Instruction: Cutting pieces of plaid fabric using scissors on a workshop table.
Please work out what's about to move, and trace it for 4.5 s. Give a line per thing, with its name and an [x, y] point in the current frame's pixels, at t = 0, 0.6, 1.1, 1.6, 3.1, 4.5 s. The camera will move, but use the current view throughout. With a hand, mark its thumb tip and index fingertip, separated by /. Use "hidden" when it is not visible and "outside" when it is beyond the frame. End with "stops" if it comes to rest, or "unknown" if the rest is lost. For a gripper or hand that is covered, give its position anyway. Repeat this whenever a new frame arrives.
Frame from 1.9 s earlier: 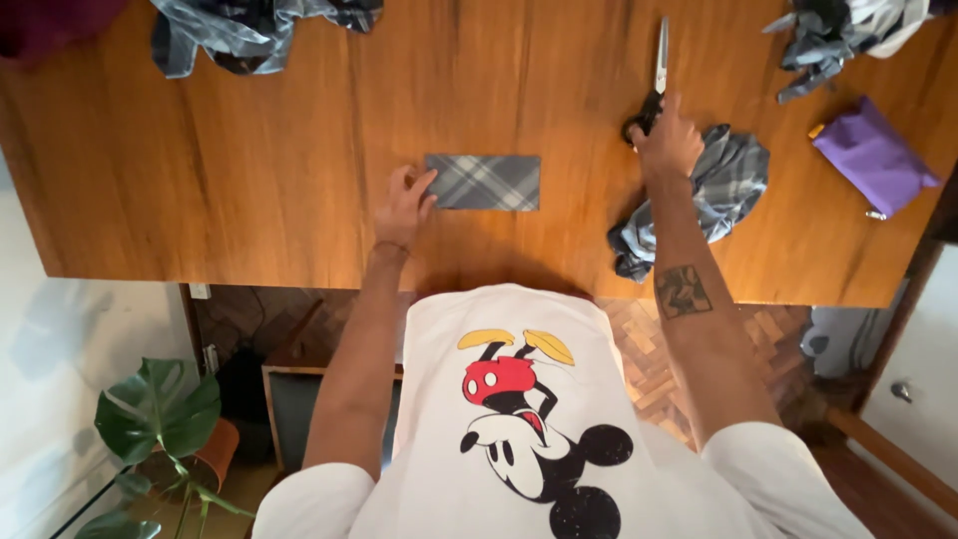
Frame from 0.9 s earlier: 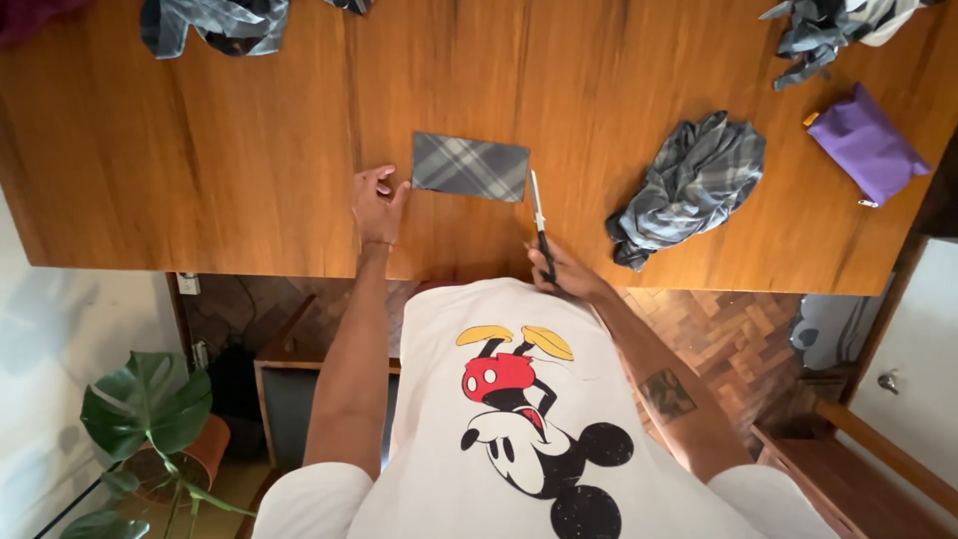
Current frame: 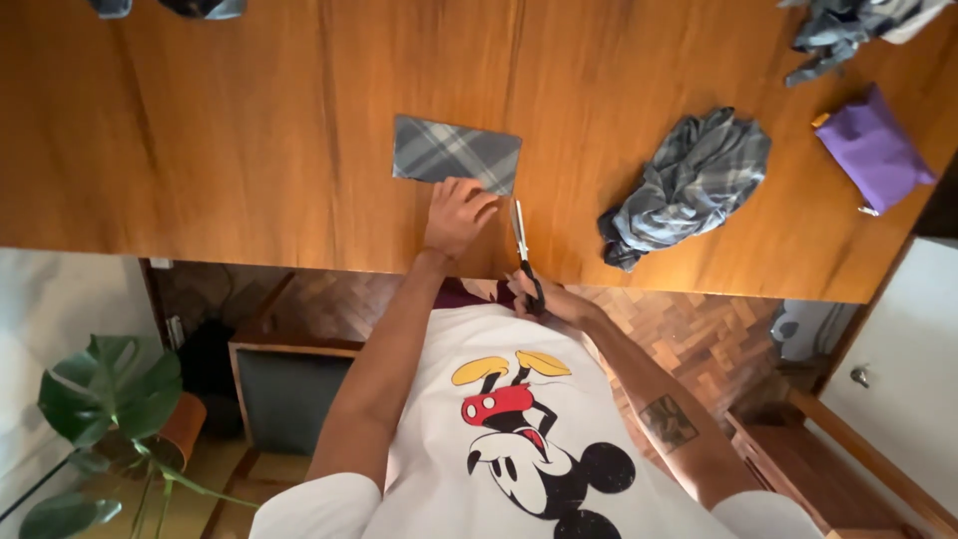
right hand: [520, 272]/[518, 298] [518, 259]/[517, 284] [524, 271]/[520, 296] [512, 262]/[511, 286] [520, 262]/[519, 286] [502, 268]/[501, 280]

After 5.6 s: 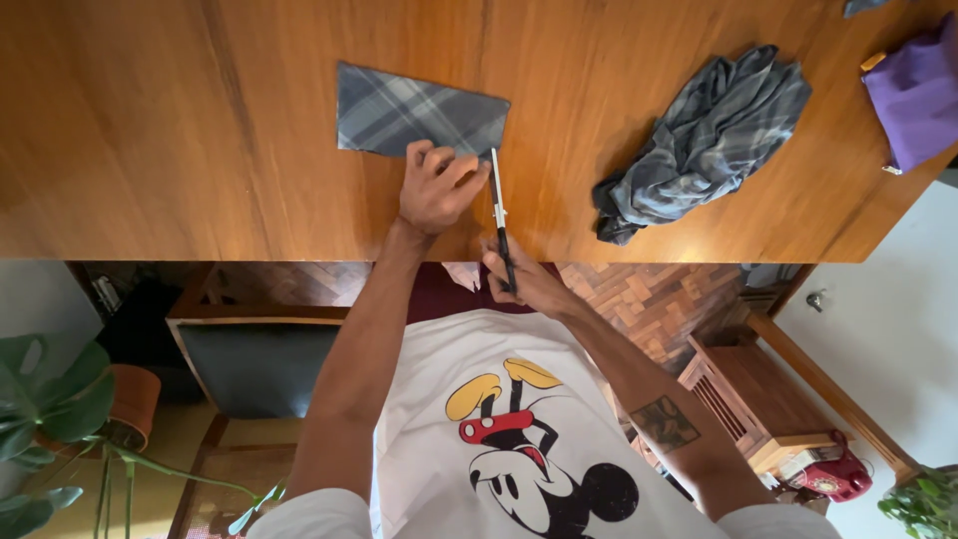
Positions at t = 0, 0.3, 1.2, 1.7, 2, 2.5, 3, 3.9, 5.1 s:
black-handled scissors: [501, 223] [503, 220] [505, 218] [507, 213] [508, 211] [507, 206] [510, 205] [509, 193] [512, 182]
small gray plaid fabric piece: [419, 114] [423, 114] [432, 117] [436, 114] [436, 113] [435, 115] [439, 115] [437, 118] [432, 119]
right hand: [489, 254]/[483, 257] [490, 252]/[485, 258] [488, 248]/[486, 254] [491, 244]/[485, 250] [492, 242]/[491, 254] [493, 238]/[486, 248] [491, 233]/[492, 245] [495, 226]/[492, 243] [497, 213]/[497, 226]

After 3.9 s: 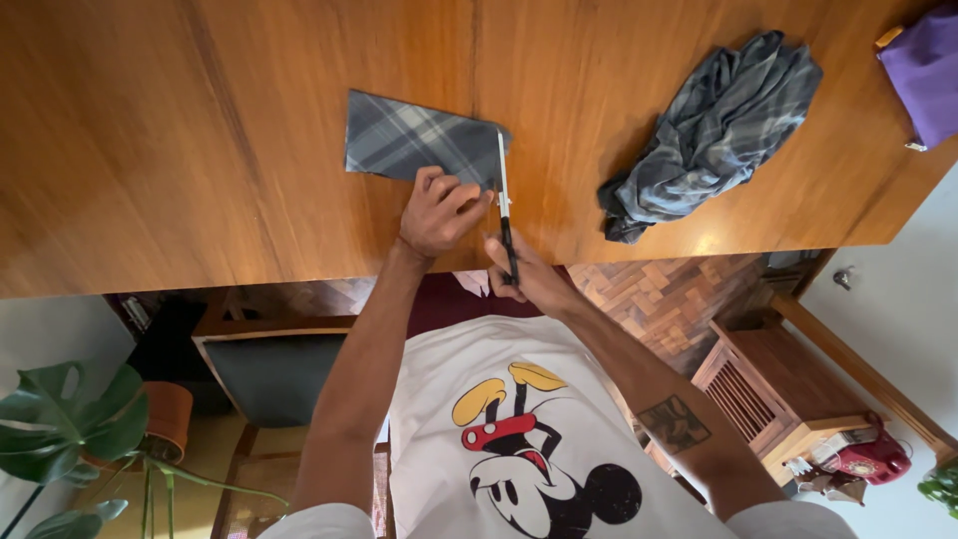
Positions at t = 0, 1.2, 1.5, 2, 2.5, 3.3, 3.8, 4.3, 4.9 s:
black-handled scissors: [504, 210] [506, 200] [508, 198] [507, 190] [592, 130] [738, 14] outside outside outside
small gray plaid fabric piece: [427, 141] [422, 142] [422, 141] [420, 140] [420, 145] [456, 166] [441, 158] [437, 140] [429, 154]
left hand: [482, 205]/[486, 197] [480, 205]/[482, 197] [479, 203]/[481, 195] [475, 207]/[479, 196] [473, 200]/[469, 205] [460, 194]/[460, 185] [488, 203]/[487, 199] [444, 156]/[447, 150] [390, 138]/[396, 130]
right hand: [493, 243]/[493, 257] [495, 230]/[497, 240] [495, 228]/[496, 238] [498, 222]/[501, 232] [549, 176]/[551, 163] [698, 5]/outside [635, 30]/outside [484, 182]/[484, 162] [472, 167]/[473, 160]

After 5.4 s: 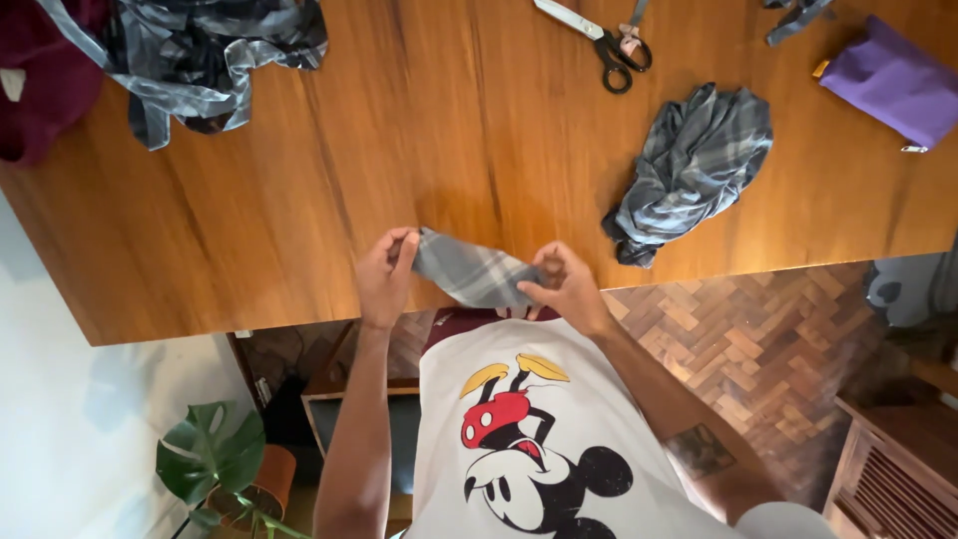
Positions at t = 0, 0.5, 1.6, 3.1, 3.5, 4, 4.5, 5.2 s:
small gray plaid fabric piece: [472, 273] [474, 242] [597, 236] [852, 170] [726, 177] [733, 184] stops
crumpled gray plaid fabric bundle: [690, 169] [690, 169] [656, 156] outside outside outside [706, 222] [616, 136]
left hand: [412, 238]/[417, 235] [447, 201]/[436, 198] [591, 253]/[597, 237] [853, 153]/[833, 155] [752, 162]/[741, 155] [582, 115]/[568, 97] [598, 224]/[609, 213] [361, 88]/[361, 84]
right hand: [522, 286]/[533, 268] [515, 211]/[528, 195] [644, 176]/[678, 131] [925, 315]/outside [954, 275]/outside [897, 281]/outside [700, 253]/[730, 184] [626, 201]/[635, 138]

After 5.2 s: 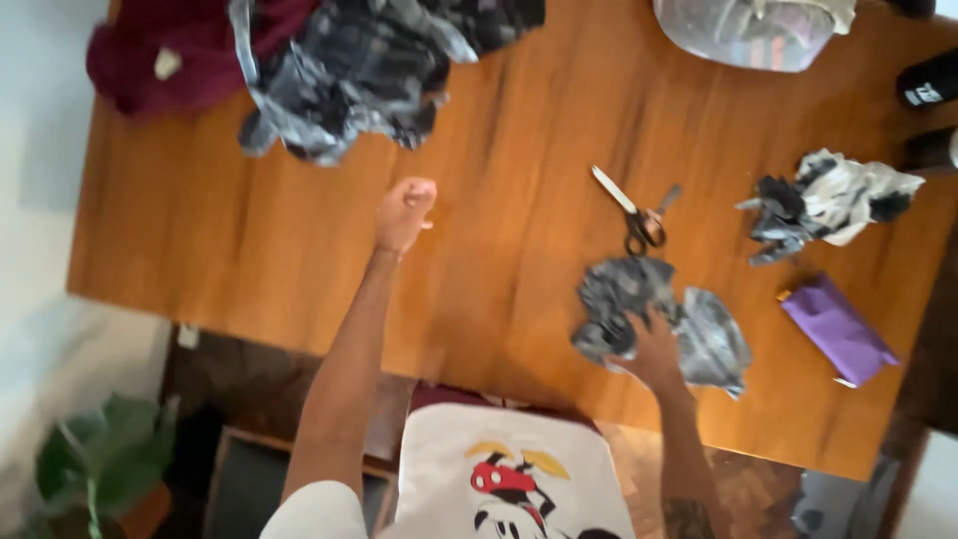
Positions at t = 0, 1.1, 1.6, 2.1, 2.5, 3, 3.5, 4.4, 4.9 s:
crumpled gray plaid fabric bundle: [621, 307] [610, 412] stops
large dark plaid fabric: [367, 67] [421, 117] [406, 197] [411, 206] [409, 229] [349, 240] [440, 250] [430, 243] [443, 238]
left hand: [433, 192]/[432, 188] [480, 319]/[492, 312] [440, 400]/[437, 386] [477, 348]/[461, 303] [423, 346]/[429, 329] [50, 304]/[51, 288] [234, 369]/[227, 354] [302, 282]/[272, 254] [347, 360]/[356, 361]
right hand: [609, 359]/[630, 311] [495, 255]/[480, 232] [529, 360]/[519, 349] [538, 373]/[552, 363] [557, 393]/[575, 387] [782, 132]/[798, 122] [685, 281]/[687, 268] [544, 293]/[553, 254] [557, 310]/[574, 274]

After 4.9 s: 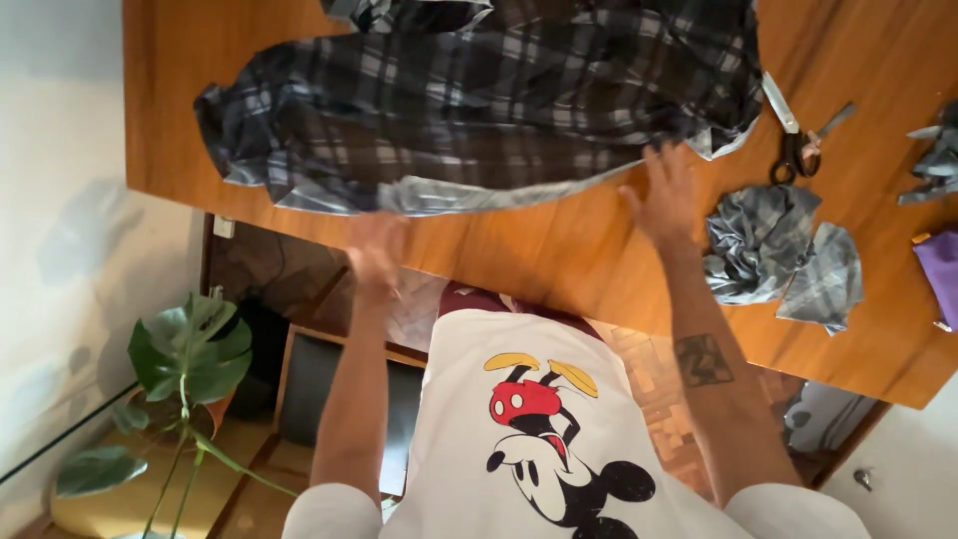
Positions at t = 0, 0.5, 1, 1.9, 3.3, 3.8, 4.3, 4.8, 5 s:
large dark plaid fabric: [501, 97] [490, 114] [466, 123] [474, 120] [521, 130] [480, 110] [480, 83] [465, 85] [463, 84]
left hand: [391, 225]/[400, 227] [511, 294]/[509, 284] [492, 320]/[484, 290] [329, 213]/[327, 190] [631, 282]/[637, 263] [358, 69]/[344, 33] outside [280, 131]/[267, 106] [280, 153]/[266, 131]
right hand: [622, 190]/[649, 147] [512, 303]/[497, 271] [506, 321]/[490, 305] [606, 227]/[596, 206] [764, 119]/[771, 110] [576, 120]/[603, 76] [583, 91]/[590, 56] [585, 224]/[580, 205] [599, 251]/[598, 244]

